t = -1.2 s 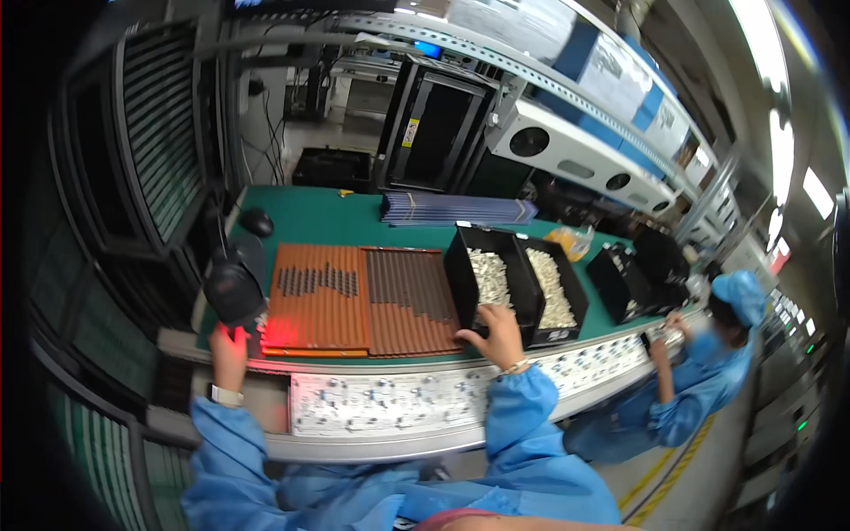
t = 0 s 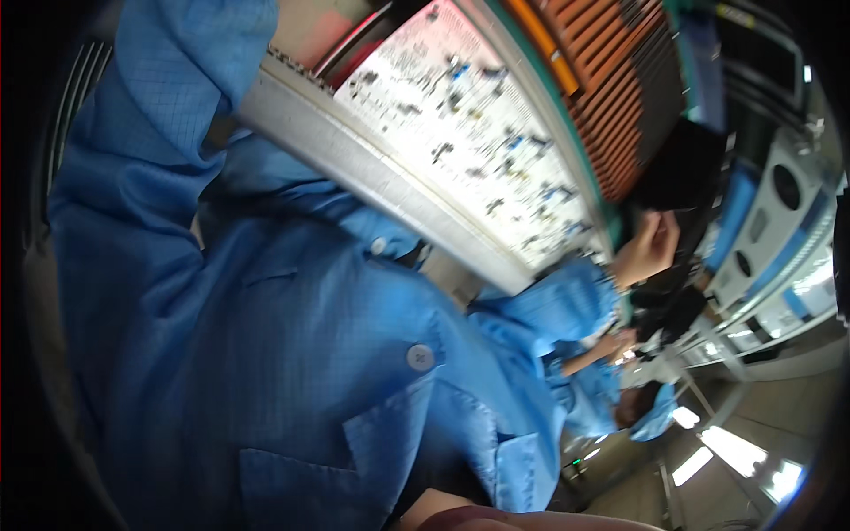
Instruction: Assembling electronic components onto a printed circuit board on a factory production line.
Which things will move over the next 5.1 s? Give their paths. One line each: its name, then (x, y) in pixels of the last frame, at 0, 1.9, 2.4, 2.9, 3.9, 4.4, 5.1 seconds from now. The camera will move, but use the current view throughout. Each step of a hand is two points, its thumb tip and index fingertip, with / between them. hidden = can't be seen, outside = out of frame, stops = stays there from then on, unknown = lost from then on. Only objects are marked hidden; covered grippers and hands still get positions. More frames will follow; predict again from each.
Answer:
small white connector: hidden hidden hidden (429, 145) (415, 134) (421, 140) (414, 147)
left hand: outside (397, 41)/(441, 21) unknown
right hand: (653, 213)/(662, 208) (658, 218)/(664, 215) (678, 242)/(683, 227) (414, 174)/(432, 139) (422, 155)/(415, 121) (432, 162)/(422, 132) (428, 160)/(430, 135)

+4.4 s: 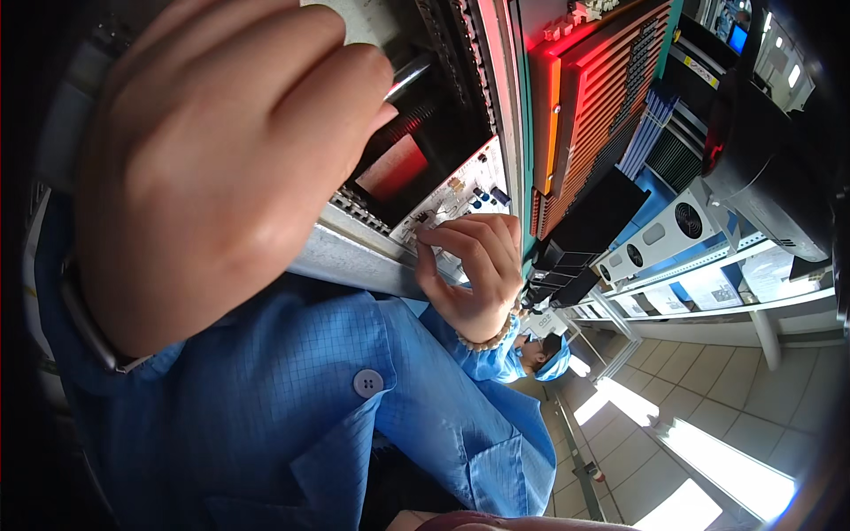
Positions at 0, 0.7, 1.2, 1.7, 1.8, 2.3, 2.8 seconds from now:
left hand: (371, 107)/(372, 58) (341, 88)/(353, 46) (349, 100)/(345, 59) (360, 102)/(366, 60) (358, 94)/(364, 56) (365, 81)/(321, 86) unknown
right hand: (424, 245)/(429, 233) (422, 245)/(431, 230) (425, 243)/(443, 232) (432, 232)/(455, 231) (435, 234)/(455, 232) (345, 275)/(364, 242) (344, 275)/(371, 237)

